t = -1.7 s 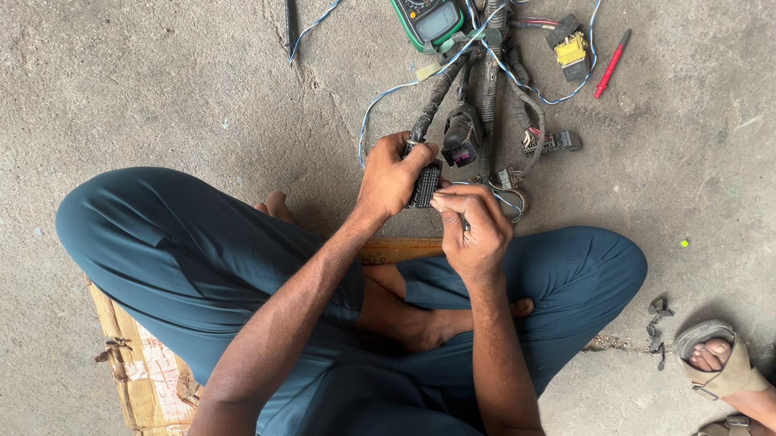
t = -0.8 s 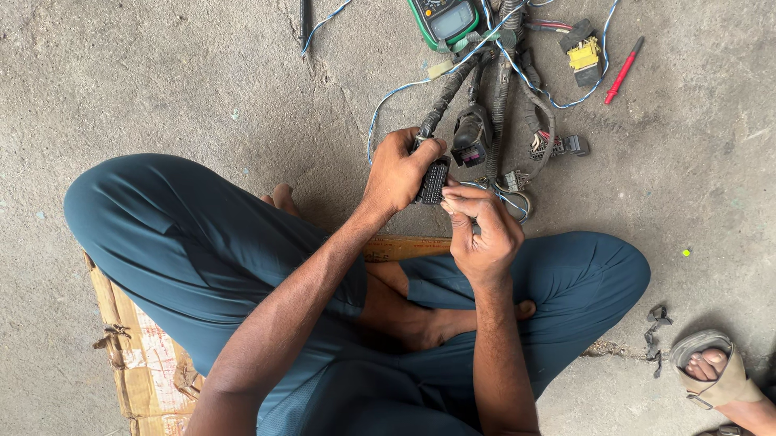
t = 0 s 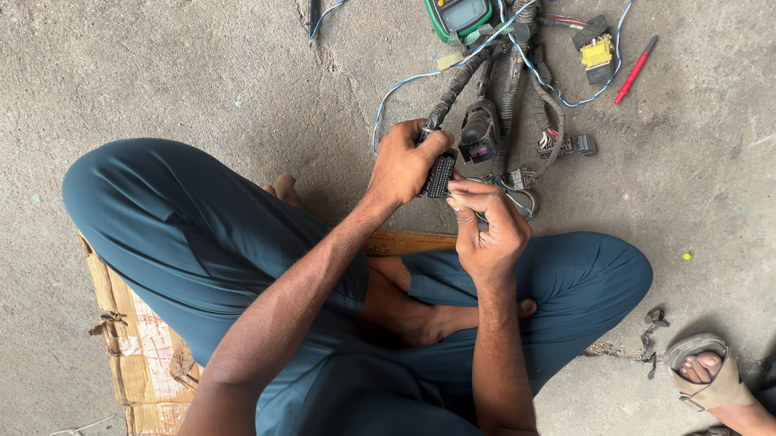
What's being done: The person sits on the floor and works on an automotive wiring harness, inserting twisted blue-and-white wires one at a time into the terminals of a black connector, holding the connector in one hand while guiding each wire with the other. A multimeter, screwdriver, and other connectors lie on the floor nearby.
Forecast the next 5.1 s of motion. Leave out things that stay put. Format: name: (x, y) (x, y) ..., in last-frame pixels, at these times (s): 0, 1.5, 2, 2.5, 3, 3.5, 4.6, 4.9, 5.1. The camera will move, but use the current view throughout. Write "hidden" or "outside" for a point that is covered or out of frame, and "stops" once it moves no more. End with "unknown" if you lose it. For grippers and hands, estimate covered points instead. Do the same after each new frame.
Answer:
twisted blue-and-white wire: (509, 196) (508, 198) (507, 199) (508, 200) (508, 199) (506, 200) (511, 209) stops

